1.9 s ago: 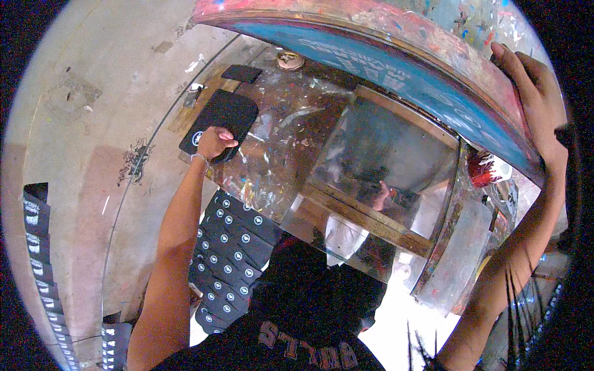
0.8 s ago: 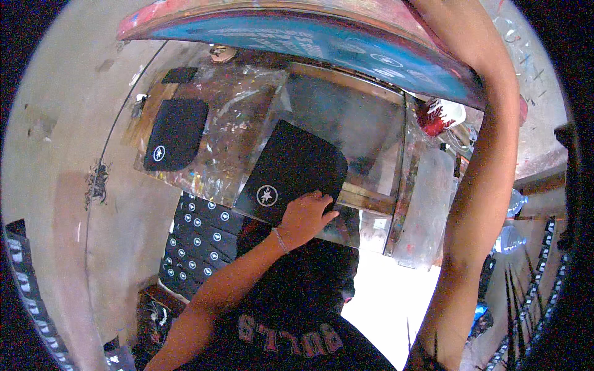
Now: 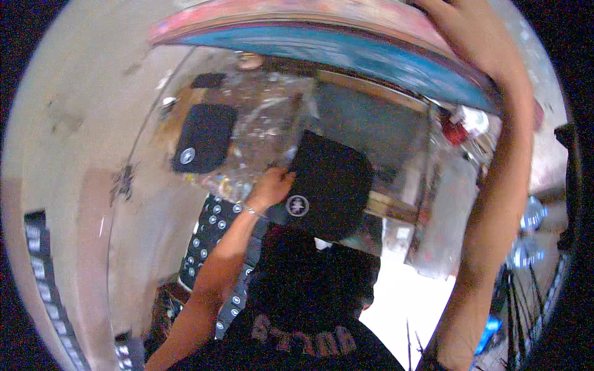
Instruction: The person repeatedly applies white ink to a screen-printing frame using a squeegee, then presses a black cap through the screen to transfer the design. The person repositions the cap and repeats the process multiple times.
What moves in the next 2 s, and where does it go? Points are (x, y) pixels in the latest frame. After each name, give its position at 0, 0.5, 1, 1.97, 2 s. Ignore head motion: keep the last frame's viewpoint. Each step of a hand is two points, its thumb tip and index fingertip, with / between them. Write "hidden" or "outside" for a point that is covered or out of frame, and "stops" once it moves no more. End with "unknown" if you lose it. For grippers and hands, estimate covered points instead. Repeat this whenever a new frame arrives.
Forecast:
black fabric panel with white star logo: (324, 185) (322, 188) (365, 179) stops
red screen-printing frame with blue mesh: (343, 54) (388, 59) (389, 61) (371, 60) (371, 61)
translucent plastic alignment sheet: (445, 217) (445, 217) (445, 217) (373, 187) (373, 188)
left hand: (292, 173)/(284, 176) (281, 173)/(282, 169) (329, 167)/(325, 166) (329, 219)/(326, 181) (331, 221)/(328, 183)
right hand: outside/(445, 24) outside/(428, 7) outside/(425, 9) outside/(438, 13) outside/(439, 15)

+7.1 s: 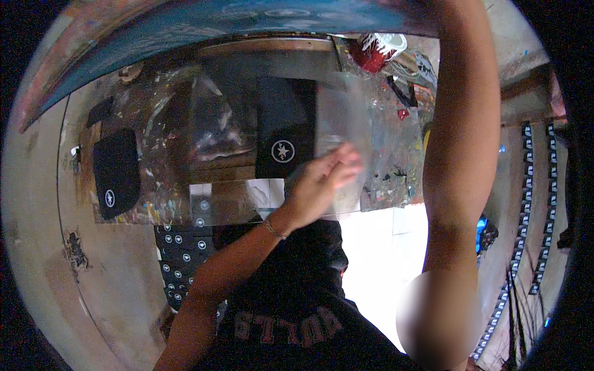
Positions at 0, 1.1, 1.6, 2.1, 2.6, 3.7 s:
red screen-printing frame with blue mesh: (227, 20) (243, 128) (243, 129) (239, 130) (239, 127) (233, 131)
translucent plastic alignment sheet: (338, 144) (384, 152) stops
small wooden squeegee: hidden (287, 200) (286, 184) (287, 171) (283, 113) (290, 186)
left hand: (345, 161)/(350, 146) (238, 220)/(228, 198) (240, 222)/(231, 201) (241, 222)/(232, 196) (241, 224)/(229, 196) (236, 212)/(225, 190)
right hand: outside (295, 217)/(289, 190) (295, 197)/(288, 175) (302, 176)/(293, 165) (297, 113)/(290, 103) (273, 207)/(299, 182)

